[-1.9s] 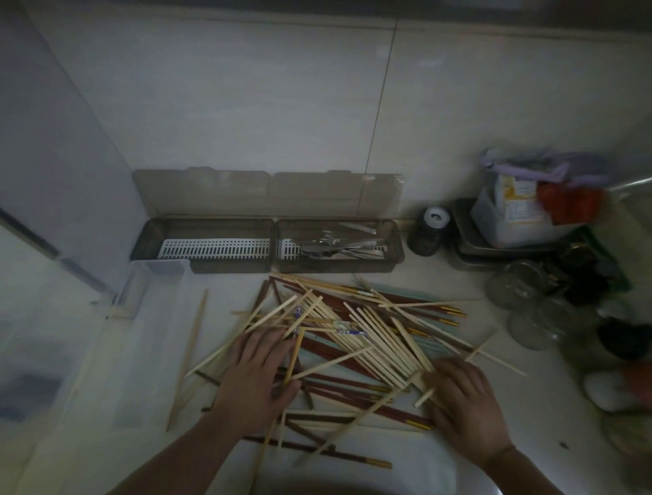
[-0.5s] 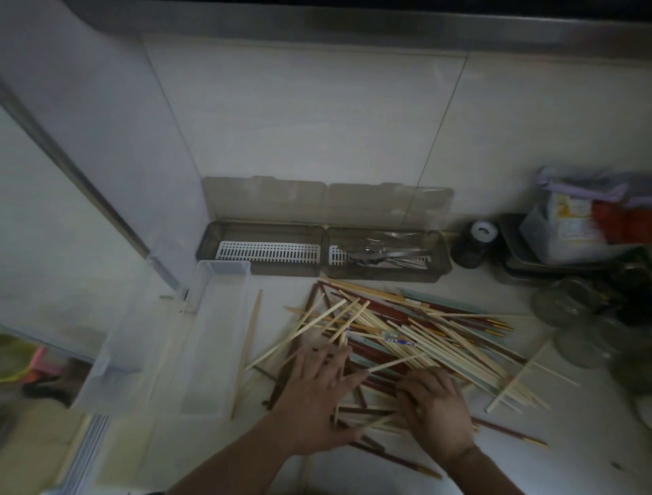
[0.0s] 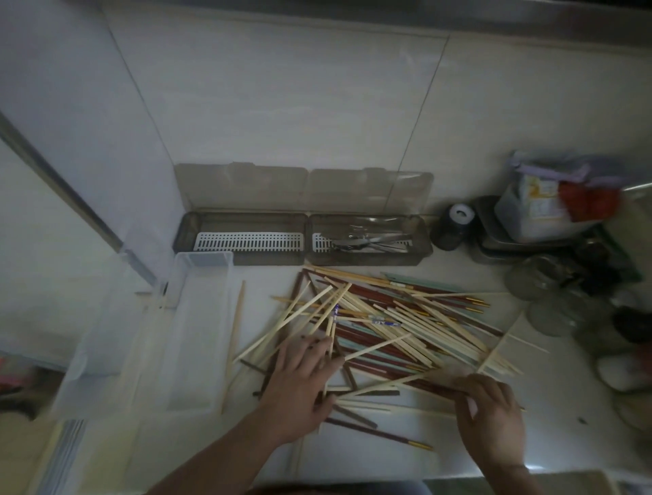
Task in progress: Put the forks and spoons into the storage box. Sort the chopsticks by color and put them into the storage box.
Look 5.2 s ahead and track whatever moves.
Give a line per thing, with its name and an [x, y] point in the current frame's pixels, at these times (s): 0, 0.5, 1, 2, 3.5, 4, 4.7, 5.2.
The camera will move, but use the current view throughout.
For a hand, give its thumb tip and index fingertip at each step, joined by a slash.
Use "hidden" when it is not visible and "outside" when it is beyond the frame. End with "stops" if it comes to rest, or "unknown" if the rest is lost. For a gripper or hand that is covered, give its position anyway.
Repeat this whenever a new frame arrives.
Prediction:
red chopstick with gold end: [450, 394] [447, 397] [469, 389] [248, 239] [252, 233] stops
red chopstick with gold end: [365, 429] [365, 429] [365, 429] hidden hidden [251, 232] [252, 239] [252, 239]
left hand: [335, 396]/[340, 358] [353, 402]/[362, 377] [356, 395]/[362, 378] [244, 330]/[219, 281] [243, 323]/[221, 285] [240, 304]/[222, 279] [241, 262]/[229, 240] [250, 267]/[233, 236]
right hand: [463, 395]/[457, 386] [454, 402]/[455, 407] [414, 350]/[412, 353] [250, 250]/[259, 256] unknown

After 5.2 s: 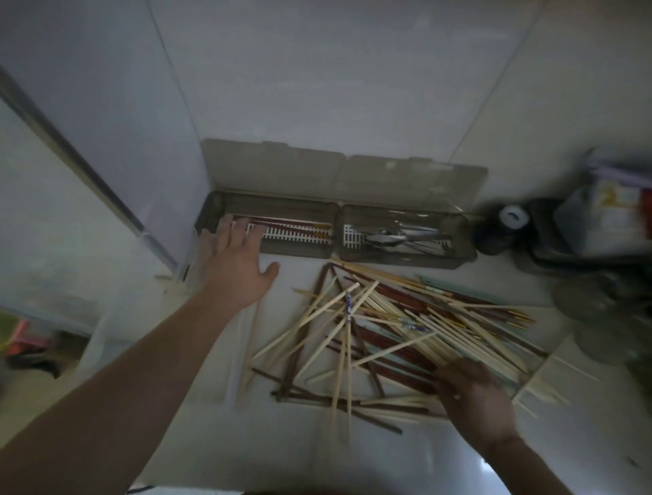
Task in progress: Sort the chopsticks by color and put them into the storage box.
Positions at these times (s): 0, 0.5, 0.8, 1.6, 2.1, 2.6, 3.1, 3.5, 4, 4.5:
red chopstick with gold end: [407, 382] [433, 393] [459, 408] [547, 375] [300, 227] [272, 236] [272, 236] hidden hidden hidden
red chopstick with gold end: hidden hidden hidden hidden hidden hidden hidden [406, 349] [418, 355] [366, 252]
left hand: [276, 260]/[260, 225] [403, 397]/[397, 392] [390, 382]/[394, 376] [376, 335]/[380, 325] [281, 270]/[258, 231] [278, 264]/[263, 233] [277, 267]/[262, 234] [376, 347]/[384, 327] [377, 360]/[371, 336] [307, 261]/[314, 254]
right hand: [440, 382]/[437, 381] [473, 439]/[469, 401] [498, 439]/[488, 421] [609, 394]/[590, 390] [349, 227]/[347, 225] [349, 243]/[344, 241] [417, 374]/[413, 365] [432, 377]/[429, 365] [452, 388]/[452, 379] [473, 315]/[487, 297]

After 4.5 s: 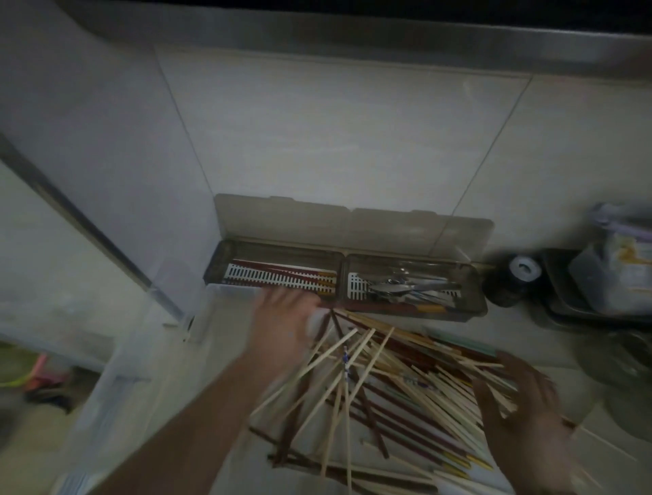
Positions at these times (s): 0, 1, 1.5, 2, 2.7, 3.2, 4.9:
red chopstick with gold end: [367, 307] [287, 285] [279, 284] hidden hidden hidden hidden
red chopstick with gold end: [413, 431] [395, 423] [398, 433] [456, 401] [273, 270] hidden hidden
red chopstick with gold end: [402, 438] [402, 438] [402, 438] [402, 438] [402, 438] [400, 442] [281, 278]
left hand: [307, 316]/[315, 308] [269, 269]/[268, 261] [267, 346]/[253, 310] [266, 347]/[253, 303] [264, 353]/[252, 302] [265, 351]/[255, 302] [269, 299]/[262, 285]
right hand: [479, 383]/[496, 360] [420, 447]/[420, 444] [421, 492]/[422, 468] [565, 383]/[559, 381] [318, 276]/[304, 273] [433, 474]/[430, 469] [401, 273]/[391, 274]

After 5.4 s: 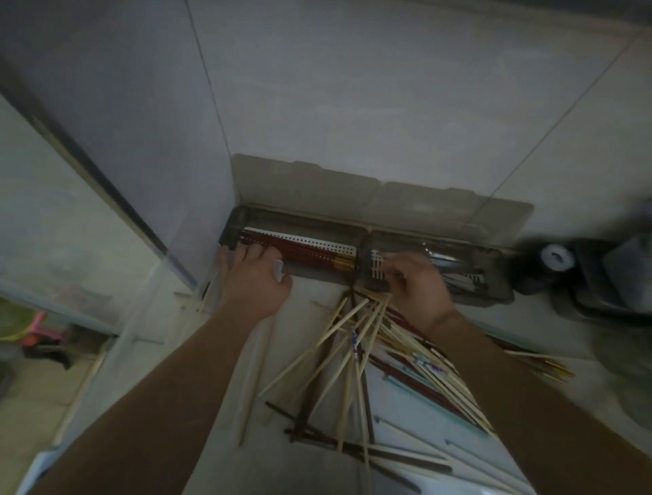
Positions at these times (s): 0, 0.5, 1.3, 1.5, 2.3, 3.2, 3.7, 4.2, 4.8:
red chopstick with gold end: [423, 391] [430, 392] [426, 300] [364, 254] [303, 249] [300, 251] hidden hidden hidden
red chopstick with gold end: hidden hidden [415, 383] [415, 383] [415, 383] [415, 383] [424, 387] [431, 390] [424, 396]
right hand: [393, 278]/[383, 272] [452, 421]/[450, 421] [443, 323]/[431, 303] [370, 280]/[357, 248] [356, 281]/[335, 268] [372, 261]/[357, 252] [455, 417]/[449, 411] [460, 415]/[459, 407] [449, 420]/[452, 419]

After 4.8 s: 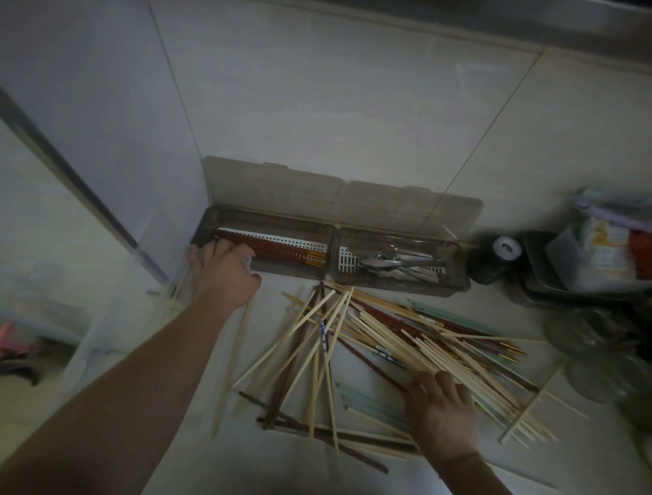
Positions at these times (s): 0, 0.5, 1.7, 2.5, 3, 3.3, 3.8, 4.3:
red chopstick with gold end: [390, 380] [405, 348] [281, 250] hidden hidden hidden hidden hidden
pair of red chopsticks with gold ends: hidden hidden hidden [399, 364] [399, 364] [403, 369] [416, 374] [419, 388]
left hand: [255, 275]/[251, 253] [256, 273]/[252, 251] [276, 282]/[274, 254] [338, 407]/[339, 389] [365, 387]/[373, 352] [362, 390]/[363, 369] [367, 348]/[373, 336] [349, 355]/[358, 345]
right hand: [413, 401]/[416, 400] [445, 343]/[441, 337] [324, 446]/[348, 433] [407, 398]/[405, 393] [397, 408]/[395, 391] [420, 400]/[418, 389] [433, 393]/[431, 388] [437, 403]/[441, 407]

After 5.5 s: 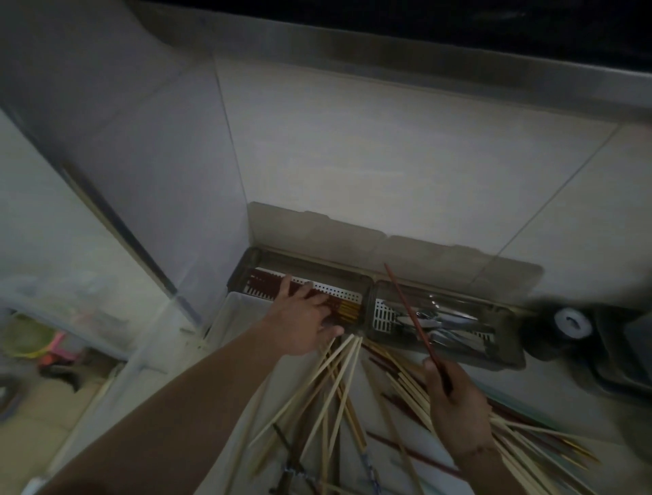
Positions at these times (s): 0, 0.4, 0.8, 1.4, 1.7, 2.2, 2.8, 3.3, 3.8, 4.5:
pair of red chopsticks with gold ends: [418, 327] [322, 300] [311, 298] hidden hidden hidden hidden hidden hidden hidden
red chopstick with gold end: [430, 462] [430, 462] [430, 462] [437, 470] [438, 478] [432, 488] outside [457, 393] [301, 287] [306, 294]
left hand: [341, 325]/[329, 315] [287, 307]/[279, 291] [284, 342]/[270, 304] [277, 346]/[271, 301] [277, 345]/[270, 299] [279, 342]/[270, 297] stops
right hand: [427, 362]/[423, 365] [373, 328]/[356, 305] [337, 305]/[330, 304] outside/[451, 487] outside/[460, 494] outside outside [490, 405]/[482, 398] [335, 305]/[313, 288] [420, 369]/[417, 368]

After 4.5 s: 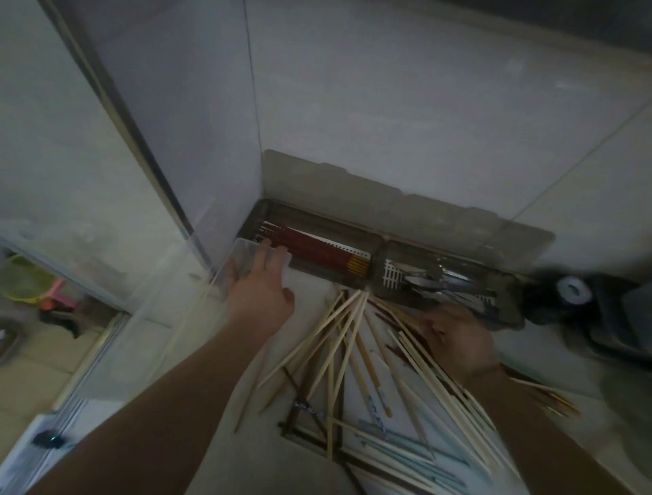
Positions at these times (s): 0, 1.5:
bunch of pale wooden chopsticks: [448, 398] [452, 450]
right hand: [426, 323]/[422, 323] [481, 461]/[486, 440]

